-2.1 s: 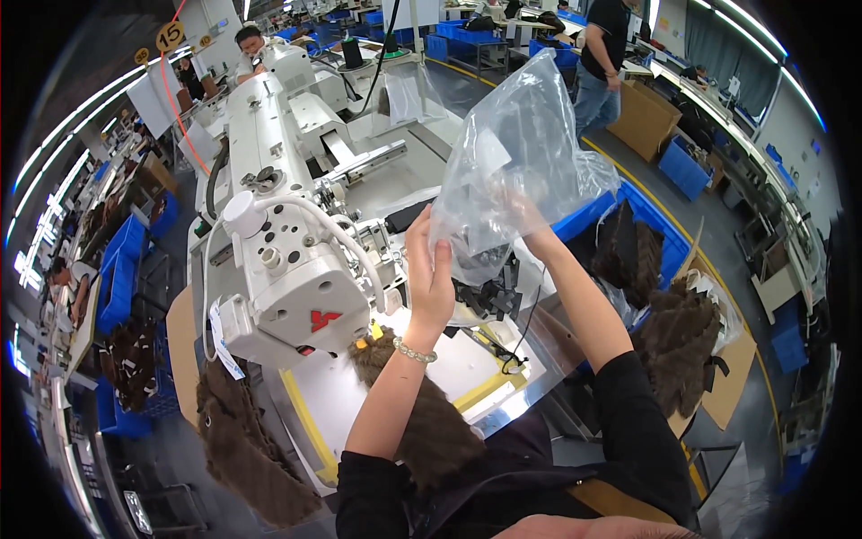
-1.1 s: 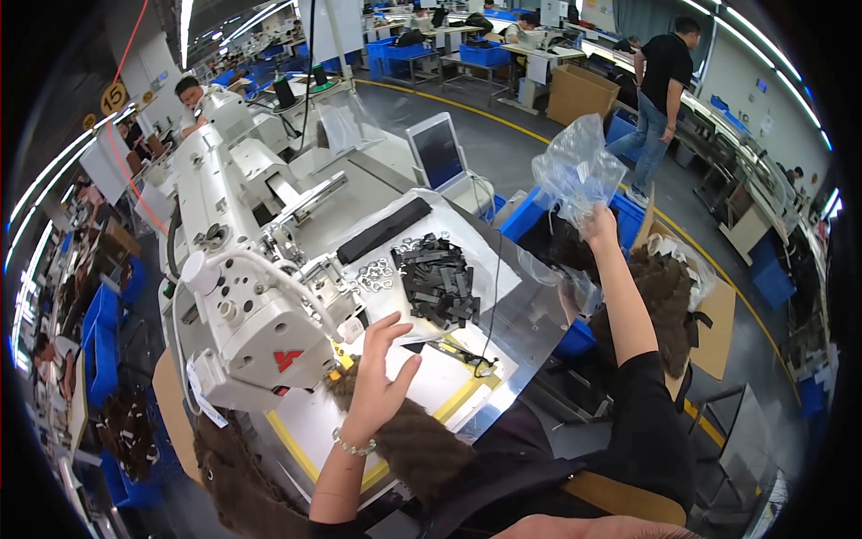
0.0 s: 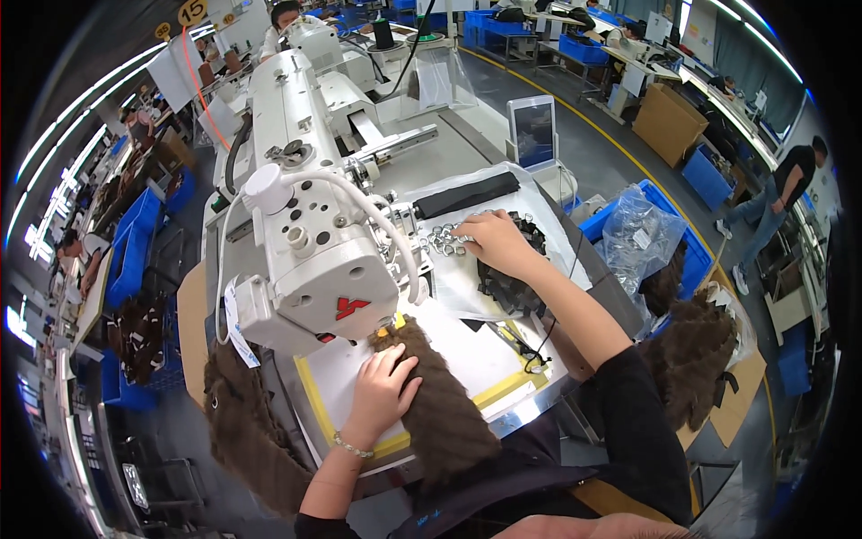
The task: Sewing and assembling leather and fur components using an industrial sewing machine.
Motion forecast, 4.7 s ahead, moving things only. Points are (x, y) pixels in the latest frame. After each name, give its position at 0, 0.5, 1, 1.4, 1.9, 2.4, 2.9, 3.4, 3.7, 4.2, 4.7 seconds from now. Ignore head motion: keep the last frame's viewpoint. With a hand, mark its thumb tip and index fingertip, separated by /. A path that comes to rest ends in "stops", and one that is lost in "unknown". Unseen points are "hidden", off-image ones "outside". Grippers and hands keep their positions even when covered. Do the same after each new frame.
metal D-ring: hidden hidden (447, 354) (449, 396) (430, 392) (422, 379) (423, 377) (411, 371) (403, 363) stops
short black strap: hidden hidden hidden hidden hidden (526, 313) (525, 307) (427, 374) (421, 359) (413, 364) (409, 372)
left hand: (418, 380)/(414, 360) (427, 386)/(426, 367) (434, 402)/(428, 380) (437, 414)/(445, 401) (428, 397)/(423, 392) (418, 385)/(417, 372) (420, 381)/(419, 368) (407, 373)/(405, 363) (402, 369)/(403, 358) stops
right hand: (467, 248)/(457, 234) (463, 240)/(449, 229) (444, 350)/(433, 321) (450, 395)/(434, 372) (534, 277)/(537, 273) (523, 320)/(526, 305) (527, 303)/(529, 299) (443, 358)/(440, 350) (436, 345)/(431, 338) (422, 368)/(426, 359) (424, 384)/(423, 381)

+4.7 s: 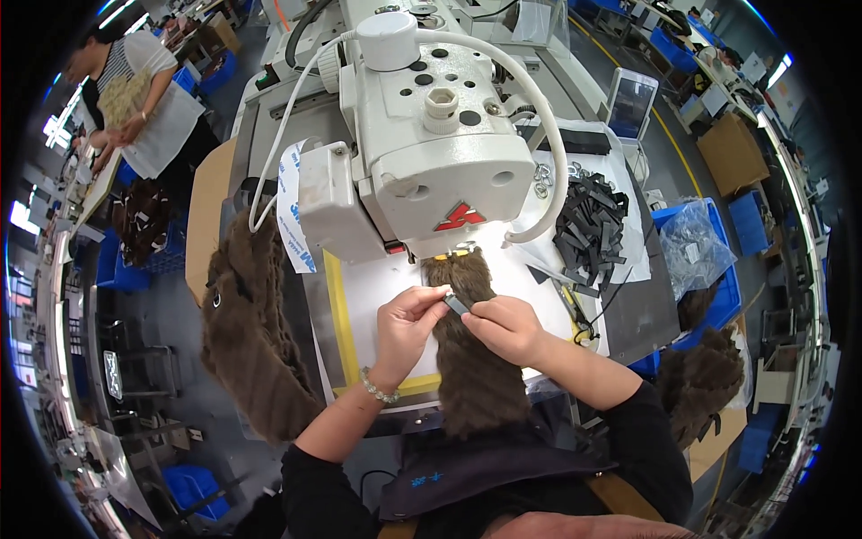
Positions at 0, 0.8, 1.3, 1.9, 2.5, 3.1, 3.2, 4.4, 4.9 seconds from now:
metal D-ring: (448, 292) (458, 304) (452, 296) (465, 261) stops
left hand: (444, 303)/(448, 289) (452, 312)/(461, 293) (459, 315)/(462, 305) (456, 301)/(437, 255) (461, 295)/(445, 255) (463, 293)/(447, 257) (462, 291)/(449, 253) (451, 293)/(446, 262) (453, 298)/(444, 256)
right hand: (471, 325)/(474, 321) (472, 330)/(480, 335) (471, 317)/(471, 310) (469, 278)/(476, 274) (466, 275)/(464, 266) (466, 282)/(465, 273) (469, 284)/(469, 273) (466, 271)/(463, 261) (464, 276)/(461, 265)

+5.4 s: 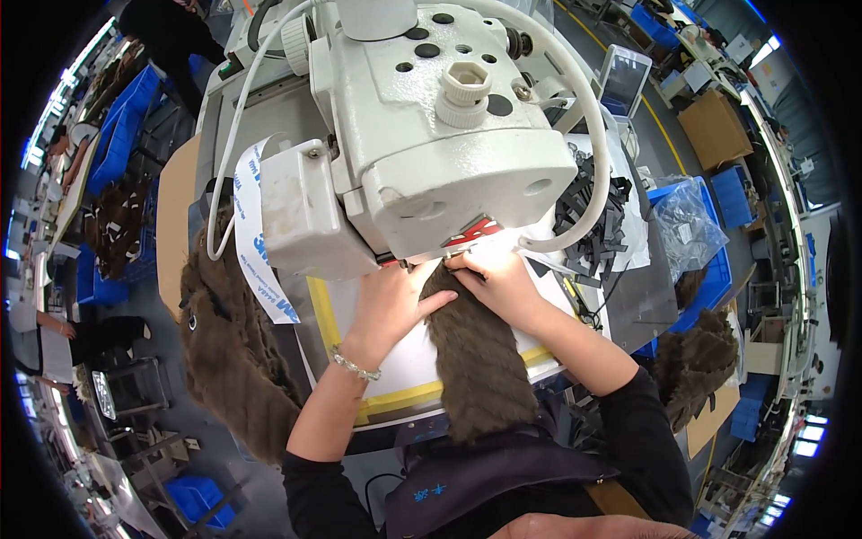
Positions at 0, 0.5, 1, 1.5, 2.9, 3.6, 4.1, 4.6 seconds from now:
left hand: (454, 294)/(436, 245) (452, 293)/(438, 249) (449, 292)/(439, 246) (449, 291)/(440, 239) (444, 291)/(430, 249) (439, 291)/(429, 253) (447, 301)/(434, 274) (444, 302)/(428, 266)
right hand: (459, 274)/(453, 264) (460, 276)/(454, 258) (461, 282)/(453, 269) (451, 260)/(452, 254) (450, 258)/(451, 252) (465, 303)/(452, 263) (466, 311)/(457, 284) (469, 307)/(459, 271)

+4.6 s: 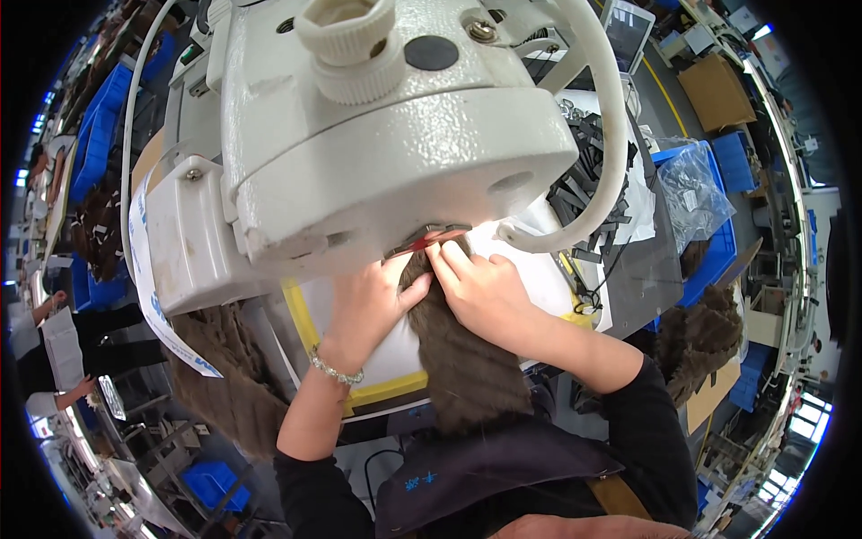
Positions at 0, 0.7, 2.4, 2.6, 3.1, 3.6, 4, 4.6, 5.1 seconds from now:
brown fur panel: (466, 350) (464, 336) (463, 336) (463, 335) (464, 336) (463, 333) (465, 332) (464, 328) (458, 330)
left hand: (427, 282)/(408, 243) (426, 274)/(410, 234) (411, 269)/(418, 249) (417, 261)/(419, 250) (430, 255)/(420, 240) (413, 269)/(419, 257) (422, 260)/(424, 242) (414, 254)/(419, 238) (405, 263)/(412, 236)
right hand: (455, 286)/(442, 247) (455, 246)/(444, 223) (463, 235)/(472, 215) (461, 236)/(467, 213) (462, 235)/(442, 202) (464, 234)/(448, 205) (465, 235)/(439, 201) (453, 223)/(440, 205) (454, 230)/(450, 219)

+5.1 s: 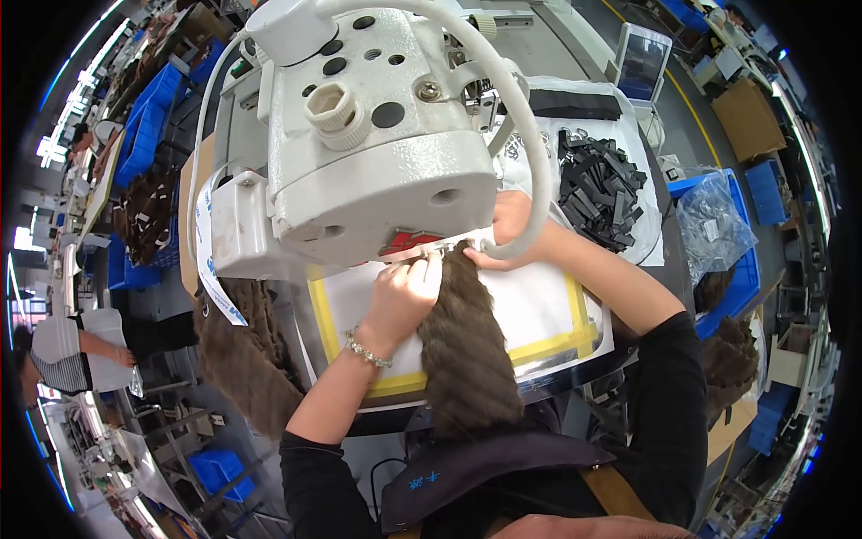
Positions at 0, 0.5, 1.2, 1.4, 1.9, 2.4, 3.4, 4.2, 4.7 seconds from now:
brown fur panel: (466, 342) (473, 340) (481, 355) (473, 372) (479, 383) (478, 381) (696, 363) (717, 373) (717, 373)
metal D-ring: hidden hidden (453, 324) (456, 356) (462, 370) (466, 377) hidden hidden hidden
short black strap: hidden hidden (452, 307) (451, 337) (459, 356) (462, 362) hidden hidden hidden
long black leather strip: hidden hidden (457, 267) (439, 283) (440, 297) (445, 302) hidden hidden hidden
left hand: (424, 276)/(431, 252) (430, 278)/(438, 249) (464, 372)/(427, 304) (441, 360)/(410, 298) (447, 371)/(432, 330) (447, 375)/(425, 329) (518, 366)/(537, 316) (478, 335)/(490, 316) (524, 279)/(526, 232)
right hand: (469, 249)/(466, 238) (469, 254)/(466, 241) (478, 361)/(483, 349) (481, 386)/(491, 370) (462, 346)/(468, 354) (470, 355)/(472, 360) (746, 364)/(749, 356) (578, 203)/(584, 186) (574, 242)/(567, 212)

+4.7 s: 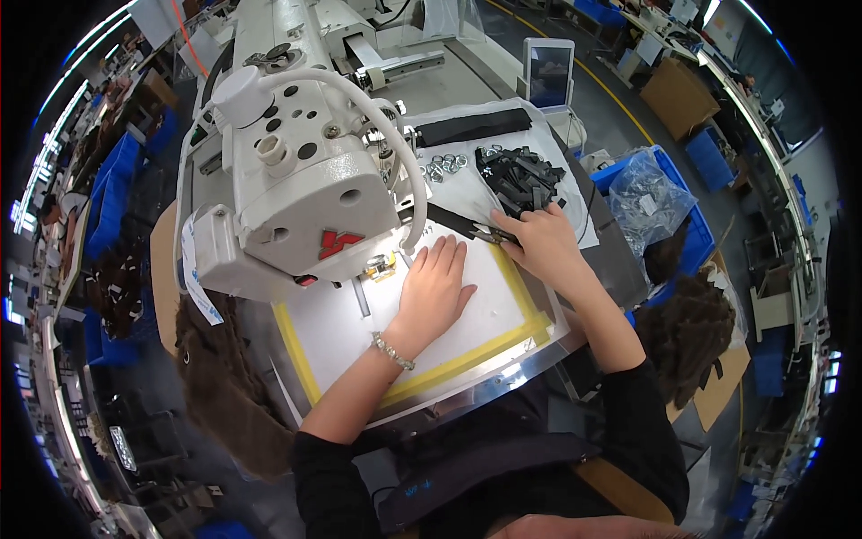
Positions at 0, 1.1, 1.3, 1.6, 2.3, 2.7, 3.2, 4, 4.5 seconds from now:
long black leather strip: (451, 221) (437, 253) (434, 255) (429, 247) (431, 244) (430, 247) (433, 256) (440, 267) (443, 269)
thread snips: (490, 234) (515, 266) (512, 270) (506, 278) (506, 278) hidden hidden hidden hidden
left hand: (470, 287)/(462, 244) (457, 297)/(458, 270) (453, 297)/(455, 272) (453, 296)/(456, 273) (448, 291)/(448, 266) (447, 290)/(444, 273) (441, 285)/(437, 275) stops
right hand: (509, 244)/(496, 219) (543, 269)/(537, 259) (531, 263)/(527, 243) (492, 248)/(486, 232) (517, 266)/(514, 246) (533, 262)/(530, 250) (491, 286)/(488, 273) (462, 280)/(456, 273) (461, 280)/(457, 276)

